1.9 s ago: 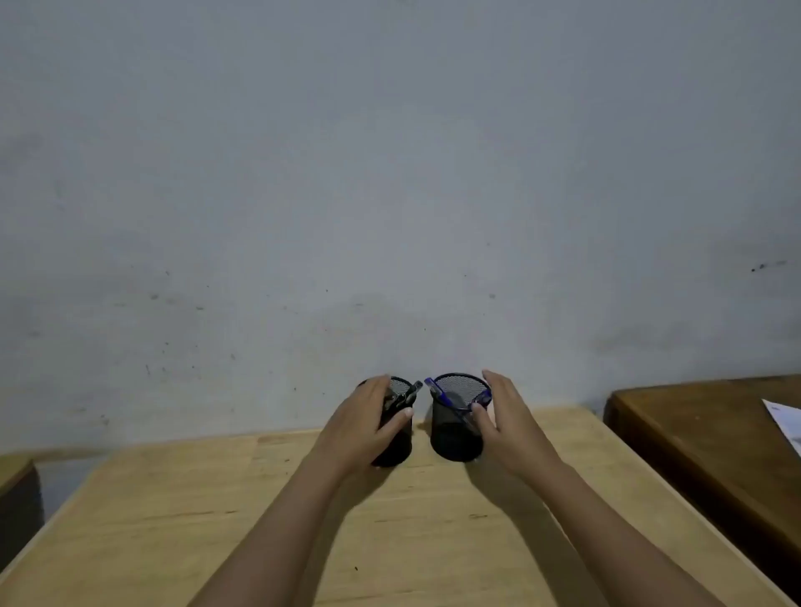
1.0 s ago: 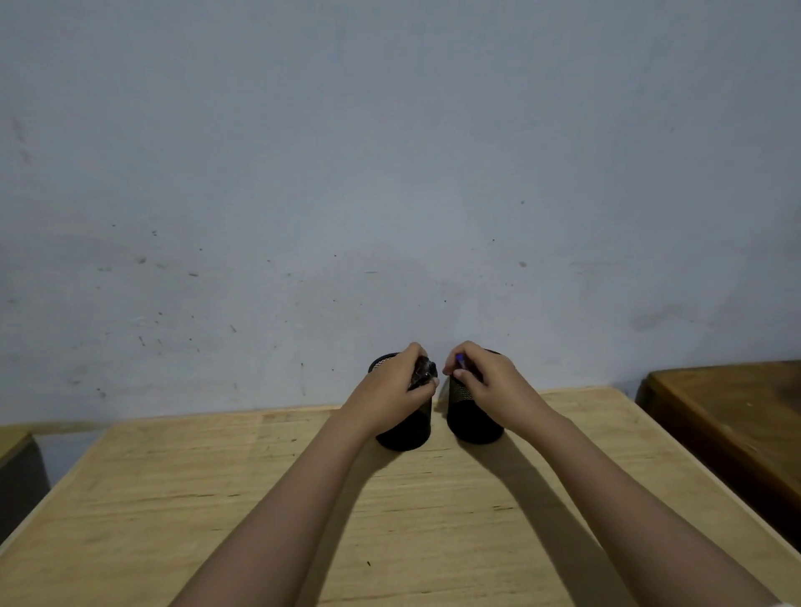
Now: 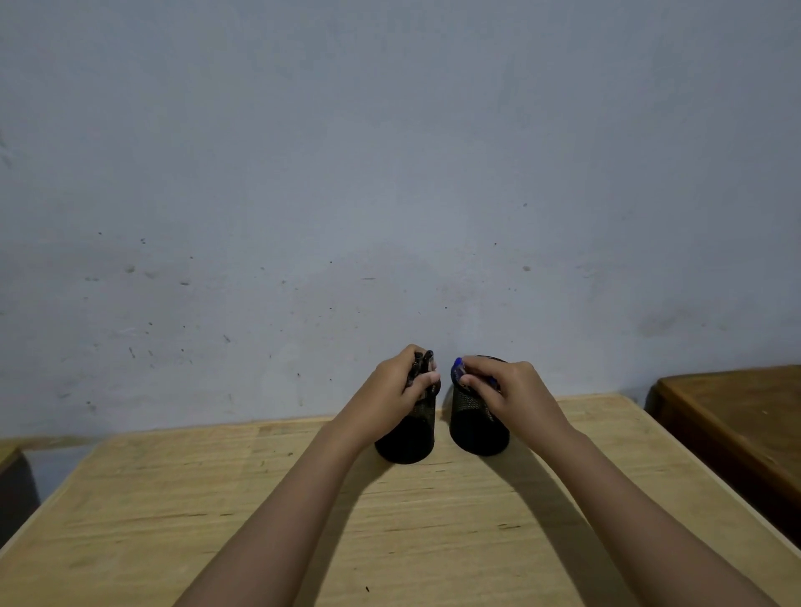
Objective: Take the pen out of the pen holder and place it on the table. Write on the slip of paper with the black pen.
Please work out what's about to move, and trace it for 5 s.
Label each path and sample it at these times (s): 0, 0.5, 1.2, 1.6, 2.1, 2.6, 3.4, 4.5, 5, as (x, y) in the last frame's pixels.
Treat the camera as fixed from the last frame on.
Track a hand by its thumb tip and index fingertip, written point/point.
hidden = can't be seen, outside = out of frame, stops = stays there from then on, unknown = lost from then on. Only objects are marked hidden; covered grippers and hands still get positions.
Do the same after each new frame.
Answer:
bunch of black pens: (422, 372) (420, 357) (387, 368) (381, 459) (364, 480) (354, 477) stops
pair of blue pens: (463, 372) (485, 370) (488, 435) (455, 507) (477, 497) (510, 542) stops
black pen with white label: hidden hidden hidden hidden hidden (353, 502) (330, 459) (514, 462) (480, 484)
pen cap with black clip: hidden hidden hidden hidden hidden hidden hidden (273, 543) (298, 550)
left hand: (437, 371)/(435, 370) (438, 353)/(436, 352) (413, 370)/(411, 363) (400, 470)/(403, 459) (419, 517)/(412, 477) (294, 532)/(286, 471) (233, 542)/(238, 535) (277, 527)/(282, 530) (296, 540)/(298, 537)
right hand: (464, 375)/(458, 368) (475, 362)/(467, 353) (467, 397)/(455, 391) (452, 489)/(444, 480) (445, 513)/(442, 479) (398, 507)/(391, 482) (324, 482)/(329, 469) (473, 461)/(491, 465) (441, 476)/(458, 483)

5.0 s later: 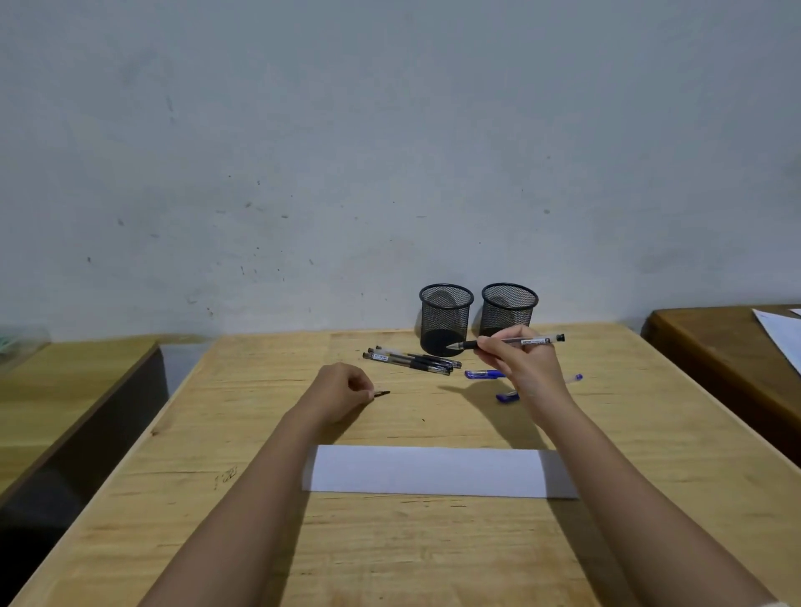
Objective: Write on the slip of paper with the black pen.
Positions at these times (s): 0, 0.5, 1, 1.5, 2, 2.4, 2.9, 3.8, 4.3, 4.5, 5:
black pen with white label: (506, 343) (508, 339) (568, 404) (560, 426) (553, 414) (569, 416) (571, 424) stops
left hand: (373, 392)/(373, 392) (384, 368)/(385, 363) (471, 482)/(485, 450) (488, 498)/(478, 448) (481, 474)/(481, 437) (481, 468)/(482, 431) (496, 478)/(504, 443) stops
right hand: (479, 340)/(490, 342) (484, 332)/(490, 336) (515, 404)/(532, 402) (507, 425)/(530, 425) (507, 421)/(528, 420) (521, 432)/(546, 431) (521, 439)/(545, 441) (520, 441)/(547, 441) stops

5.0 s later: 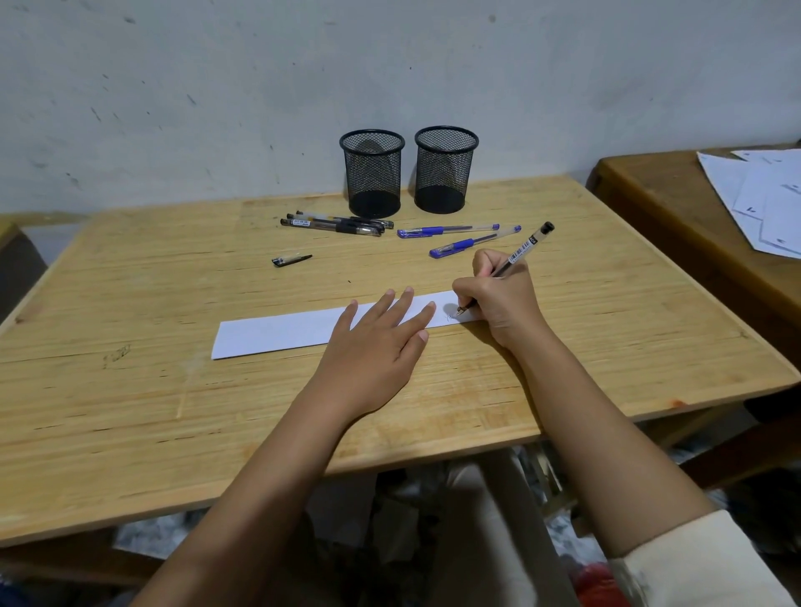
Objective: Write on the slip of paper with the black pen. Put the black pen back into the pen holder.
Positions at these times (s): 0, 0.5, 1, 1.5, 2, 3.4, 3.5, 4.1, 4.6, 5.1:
black pen with white label: (506, 267) (506, 266) (562, 263) (538, 199) (465, 150) (389, 138) (377, 148) (427, 63) (396, 121) (377, 144)
pen cap with black clip: (292, 259) (292, 259) (292, 259) (292, 259) (293, 260) (324, 159) (317, 153) (467, 41) (415, 105) (391, 140)
left hand: (424, 328)/(435, 298) (424, 328)/(434, 298) (422, 325)/(433, 296) (406, 273)/(413, 270) (287, 261)/(276, 272) (320, 160)/(328, 154) (311, 153)/(315, 142) (352, 128)/(327, 115) (374, 155)/(358, 131) (371, 154)/(364, 144)
right hand: (457, 291)/(483, 286) (458, 291)/(484, 284) (507, 251)/(533, 254) (497, 202)/(505, 191) (429, 160)/(434, 151) (401, 145)/(400, 135) (397, 164)/(399, 148) (403, 97)/(414, 81) (384, 140)/(386, 135) (392, 151)/(397, 139)

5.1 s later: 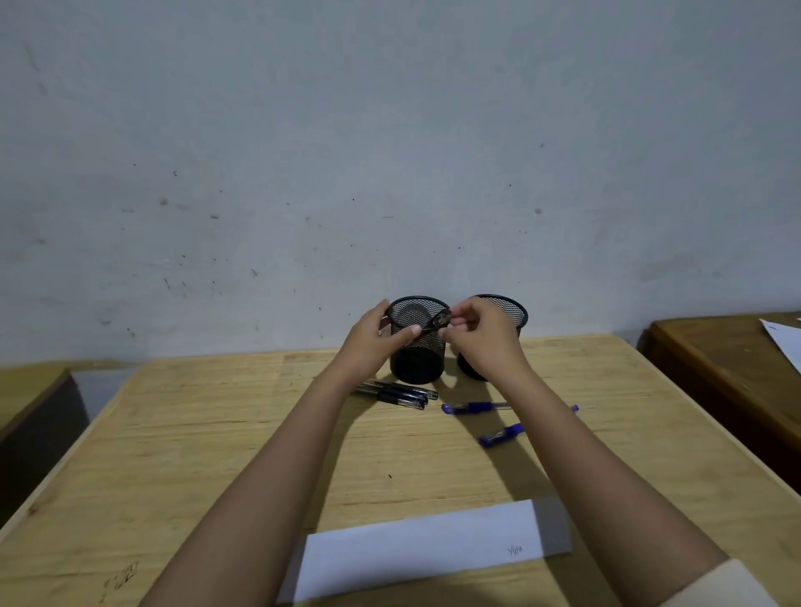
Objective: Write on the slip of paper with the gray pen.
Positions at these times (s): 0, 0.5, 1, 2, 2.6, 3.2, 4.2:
gray pen: hidden (359, 391) (353, 357) (465, 355) (529, 371) (510, 386) (607, 499)
pen cap with black clip: hidden hidden hidden (399, 377) (315, 413) (345, 420) (345, 442)
left hand: (419, 330)/(412, 319) (336, 429)/(311, 414) (334, 432)/(309, 425) (395, 371)/(399, 359) (333, 414)/(335, 405) (357, 425)/(353, 412) (491, 544)/(497, 504)
right hand: (442, 329)/(447, 316) (386, 398)/(383, 395) (374, 382)/(380, 384) (422, 369)/(423, 360) (485, 374)/(494, 366) (465, 389)/(470, 386) (528, 492)/(559, 494)

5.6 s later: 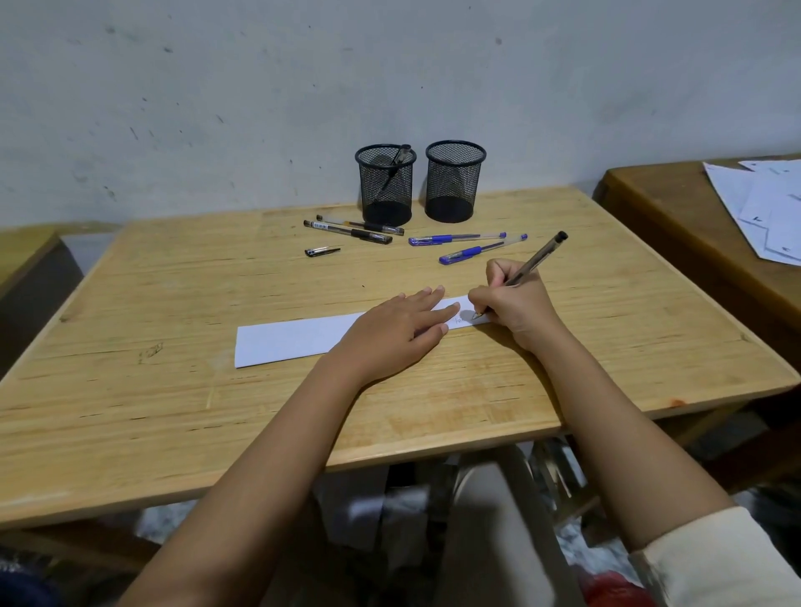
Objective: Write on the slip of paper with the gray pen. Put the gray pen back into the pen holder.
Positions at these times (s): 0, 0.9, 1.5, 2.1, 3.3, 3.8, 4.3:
gray pen: (522, 273) (566, 277) (503, 190) (458, 188) (482, 144) (646, 99) outside
pen cap with black clip: (322, 250) (322, 250) (327, 251) (331, 251) (413, 154) (557, 117) hidden
left hand: (445, 324)/(460, 300) (445, 321)/(458, 296) (329, 237)/(325, 223) (317, 252)/(322, 255) (415, 167)/(421, 157) (554, 135)/(558, 128) (745, 357)/(740, 330)
right hand: (472, 299)/(495, 294) (497, 275)/(522, 275) (467, 191)/(470, 183) (427, 193)/(428, 190) (452, 155)/(449, 146) (611, 105)/(631, 98) outside

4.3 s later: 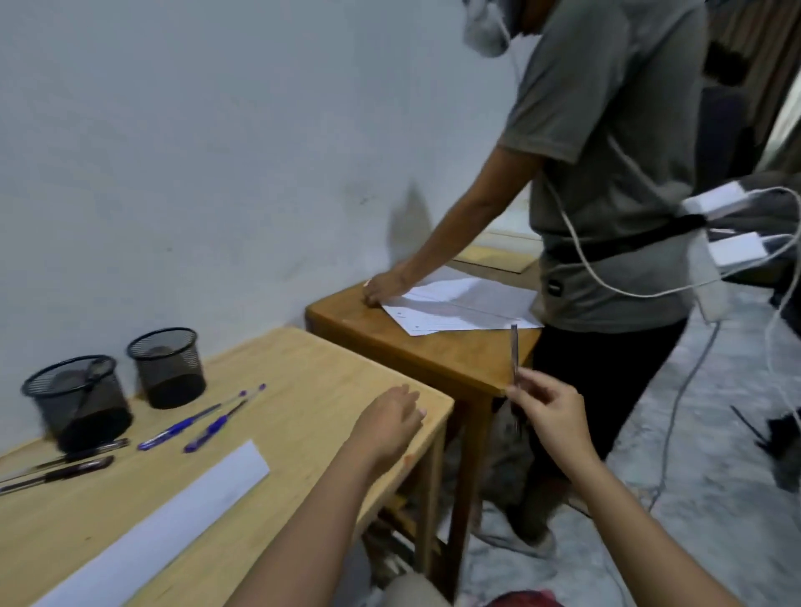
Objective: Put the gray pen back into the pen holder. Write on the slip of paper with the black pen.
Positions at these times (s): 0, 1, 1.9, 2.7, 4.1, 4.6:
black pen with white label: (56, 476) (56, 476) (56, 476) (56, 476) (73, 405) (64, 407)
left hand: (423, 408)/(417, 390) (434, 396)/(423, 375) (410, 387)/(393, 372) outside outside outside
right hand: (505, 388)/(509, 367) outside (530, 409)/(531, 398) (104, 448)/(97, 433) outside outside

